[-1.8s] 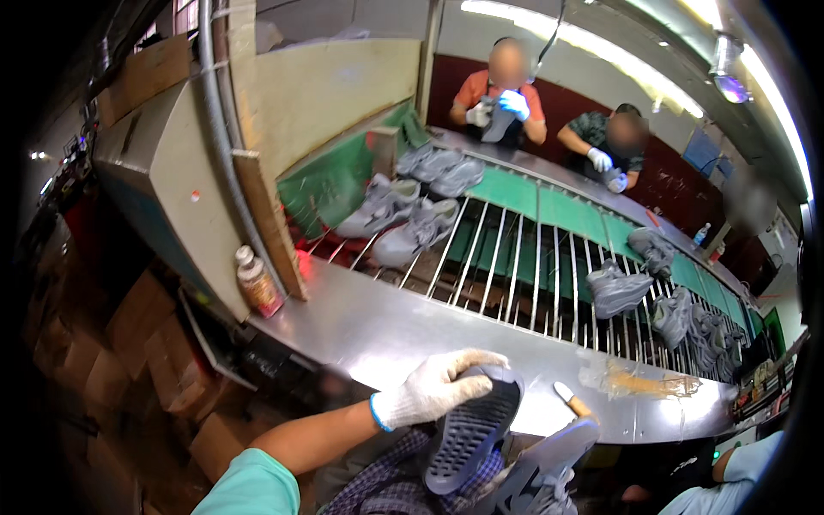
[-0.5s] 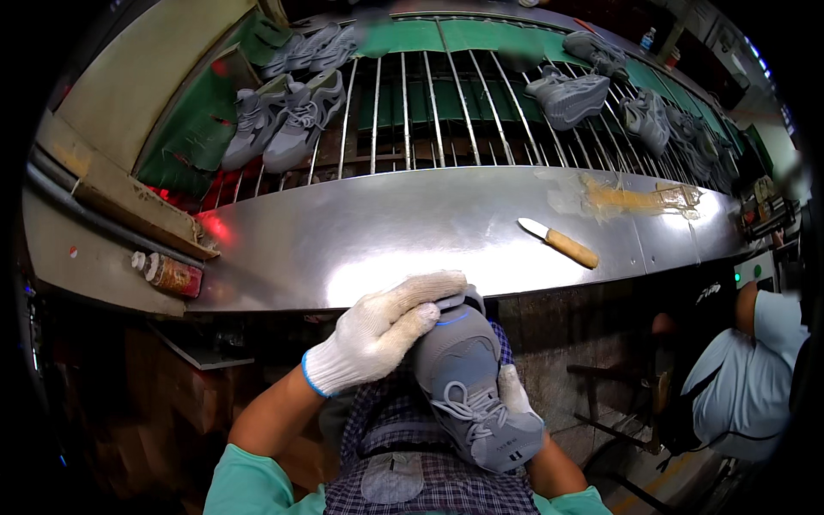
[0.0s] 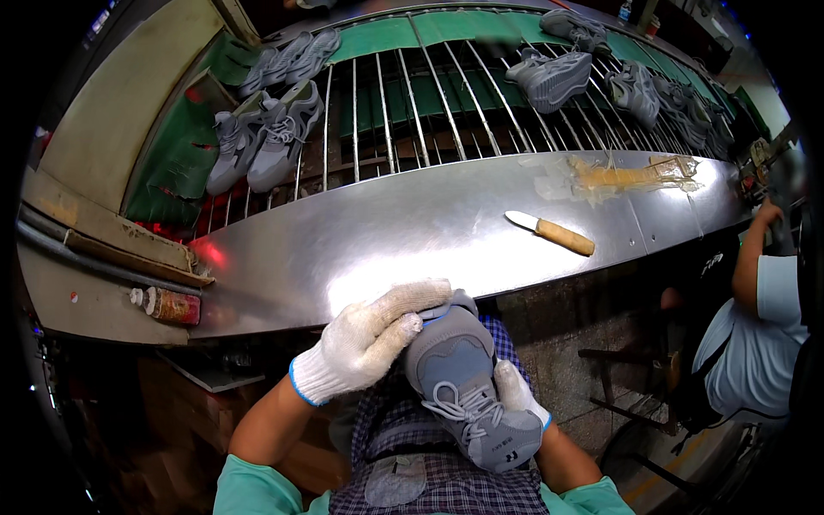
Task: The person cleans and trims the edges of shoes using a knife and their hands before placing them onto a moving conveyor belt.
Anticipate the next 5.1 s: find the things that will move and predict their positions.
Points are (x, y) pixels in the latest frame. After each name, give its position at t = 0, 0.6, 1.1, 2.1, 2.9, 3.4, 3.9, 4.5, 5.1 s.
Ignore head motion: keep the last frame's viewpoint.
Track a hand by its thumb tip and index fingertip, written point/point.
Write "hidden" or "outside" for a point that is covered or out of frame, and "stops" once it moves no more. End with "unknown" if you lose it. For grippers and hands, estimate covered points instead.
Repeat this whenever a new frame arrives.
gray laced sneaker: (469, 393) (496, 393) (502, 375) (509, 382) (503, 390) (499, 386) (436, 393) (384, 347) (399, 383)
gray rubber sole: (448, 306) (438, 342) (459, 335) (471, 350) (469, 364) (462, 356) (382, 361) (424, 329) (433, 321)
left hand: (415, 319)/(436, 289) (458, 379)/(492, 306) (446, 354)/(459, 279) (453, 370)/(481, 316) (462, 386)/(477, 327) (440, 393)/(458, 364) (393, 299)/(450, 281) (342, 284)/(366, 271) (361, 274)/(389, 266)
right hand: (497, 352)/(452, 353) (528, 357)/(475, 354) (558, 360)/(506, 348) (556, 368)/(508, 351) (554, 379)/(509, 360) unknown

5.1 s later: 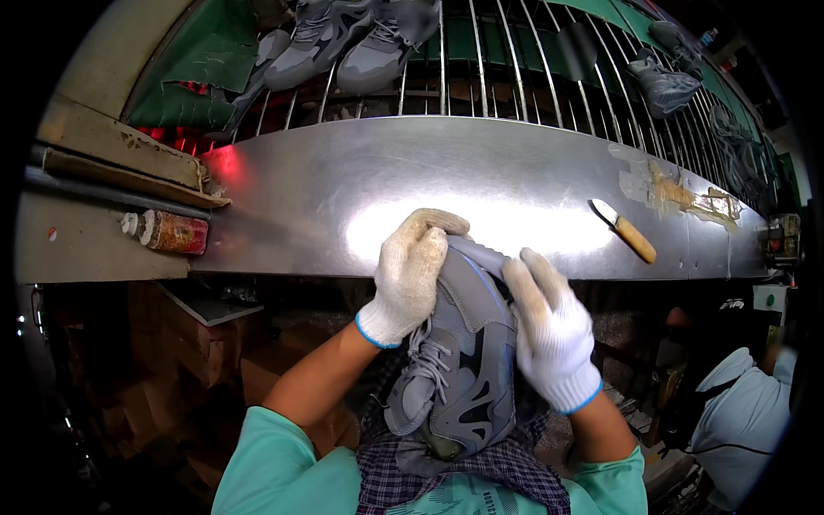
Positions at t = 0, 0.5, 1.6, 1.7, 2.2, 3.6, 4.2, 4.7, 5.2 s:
gray laced sneaker: (457, 360) (464, 359) (460, 365) (460, 366) (466, 381) (566, 372) (415, 354) (526, 334) (524, 330)
gray rubber sole: (505, 303) (526, 314) (519, 323) (517, 323) (537, 362) (596, 371) (503, 379) (531, 410) (535, 398)
left hand: (437, 236)/(465, 232) (452, 233)/(464, 235) (485, 221)/(478, 210) (468, 210)/(469, 202) (415, 229)/(439, 193) (528, 404)/(530, 336) (398, 291)/(408, 300) (511, 450)/(513, 380) (537, 432)/(518, 368)
right hand: (516, 303)/(515, 261) (524, 338)/(540, 263) (521, 362)/(507, 323) (522, 359)/(505, 322) (475, 256)/(453, 203) (586, 336)/(614, 239) (538, 392)/(539, 359) (527, 442)/(550, 369) (536, 439)/(556, 358)

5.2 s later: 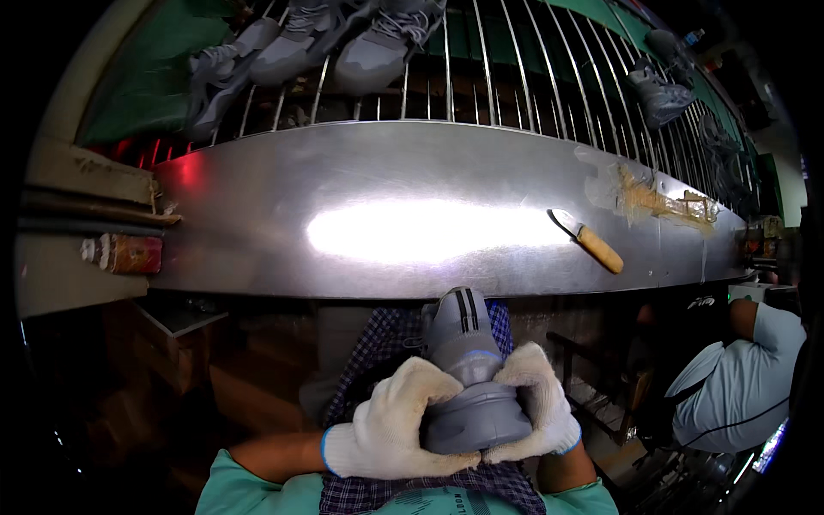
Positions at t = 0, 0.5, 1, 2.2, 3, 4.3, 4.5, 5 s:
gray laced sneaker: (463, 348) (460, 348) (470, 332) (431, 237) (407, 188) (417, 177) (407, 201) (400, 207)
gray rubber sole: (474, 420) (472, 413) (484, 375) (396, 182) (391, 157) (414, 129) (403, 135) (404, 147)
wooden-handled knife: (588, 242) (588, 242) (588, 242) (503, 260) (352, 251) (429, 169) (440, 158) (403, 197)
left hand: (475, 454)/(455, 390) (475, 446)/(445, 383) (414, 340)/(390, 269) (431, 312)/(331, 260) (377, 261)/(313, 178) (379, 248)/(355, 128) (378, 254)/(350, 136) (365, 268)/(342, 145)
right hand: (477, 458)/(497, 378) (482, 454)/(493, 367) (467, 419)/(475, 352) (516, 279)/(522, 225) (351, 270)/(386, 254) (391, 229)/(424, 222) (427, 186)/(462, 176) (399, 206)/(434, 205)

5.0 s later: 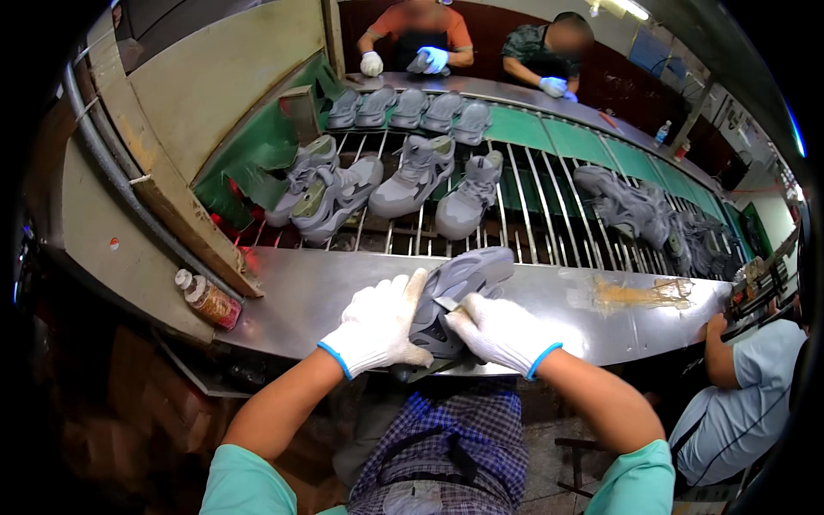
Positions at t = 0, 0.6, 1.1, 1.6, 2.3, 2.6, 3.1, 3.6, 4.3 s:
gray laced sneaker: (453, 315) (444, 319) (446, 328) (439, 321) (443, 332) (503, 298) (441, 336) (456, 330) (435, 341)
gray rubber sole: (457, 276) (451, 279) (455, 285) (437, 290) (422, 300) (484, 268) (443, 298) (465, 293) (444, 303)
wooden-handled knife: (456, 309) (463, 304) (470, 308) (422, 322) (537, 324) (556, 312) (464, 340) (506, 330) (486, 327)
left hand: (425, 358)/(415, 271) (425, 355)/(415, 273) (442, 331)/(438, 269) (412, 366)/(373, 288) (503, 296)/(493, 261) (467, 317)/(474, 233) (418, 342)/(410, 283) (443, 341)/(444, 286) (422, 341)/(434, 285)
right hand: (455, 313)/(475, 315) (462, 316)/(483, 311) (472, 322)/(496, 314) (434, 343)/(452, 326) (523, 334)/(538, 320) (536, 321)/(539, 312) (464, 352)/(480, 340) (506, 339)/(525, 343) (488, 328)/(499, 342)

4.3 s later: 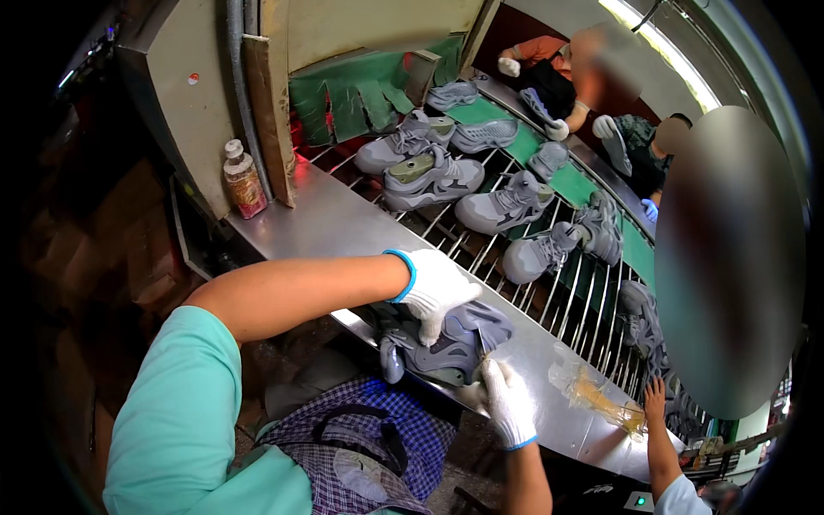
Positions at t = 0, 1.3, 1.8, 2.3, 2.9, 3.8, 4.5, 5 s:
gray laced sneaker: (435, 345) (417, 336) (398, 326) (389, 323) (396, 323) (435, 329) (450, 270) (422, 206)
gray rubber sole: (463, 317) (441, 302) (414, 290) (410, 294) (417, 297) (470, 292) (507, 275) (459, 200)
wooden-handled knife: (485, 358) (458, 330) (442, 397) (465, 392) (506, 378) (537, 391) stops
left hand: (426, 338)/(463, 296) (425, 290)/(439, 275) (423, 365)/(483, 311) (436, 369)/(479, 311) (391, 392)/(419, 358) (431, 370)/(461, 318) (432, 299)/(448, 229) (409, 173)/(393, 148)
right hand: (486, 360)/(486, 377) (449, 342)/(471, 345) (447, 390)/(428, 393) (459, 395)/(468, 389) (502, 388)/(516, 383) (500, 360)/(537, 327) (503, 276)/(538, 242) (370, 288)/(430, 259)

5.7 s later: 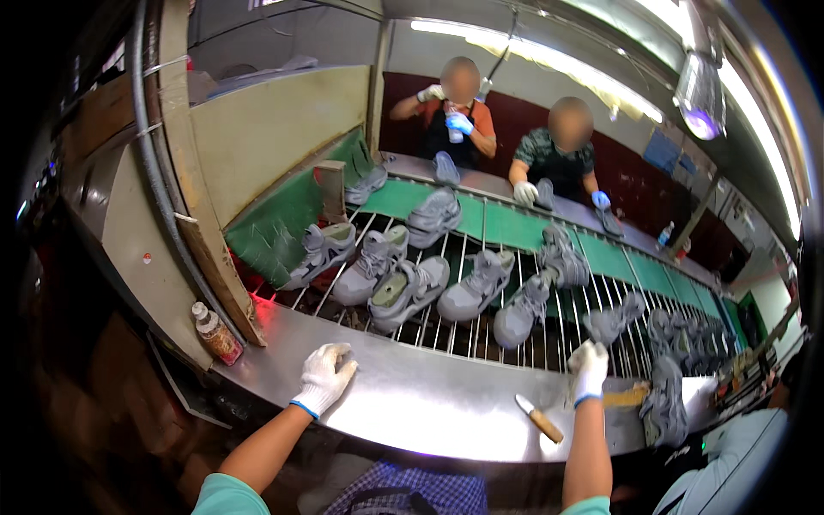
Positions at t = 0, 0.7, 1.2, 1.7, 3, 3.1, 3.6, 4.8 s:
gray rubber sole: (435, 210) (435, 210) (433, 212) (359, 377) (308, 360) stops
gray rubber sole: (430, 229) (430, 229) (430, 229) (430, 229) (461, 226) (472, 220) (420, 398) (401, 407)
gray laced sneaker upper: (408, 292) (408, 292) (408, 292) (408, 292) (408, 292) (408, 292) (408, 292) (450, 303)
left hand: (351, 368)/(342, 352) (350, 307)/(337, 293) (355, 317)/(345, 299) (358, 381)/(342, 345) (398, 416)/(393, 401) (399, 418)/(394, 403) (402, 407)/(383, 375) (382, 418)/(379, 398)
right hand: (581, 338)/(581, 334) (438, 224)/(460, 228) (452, 216)/(446, 222) (393, 434)/(404, 402) (446, 253)/(450, 232) (458, 256)/(460, 226) (426, 477)/(434, 437) (492, 261)/(471, 277)

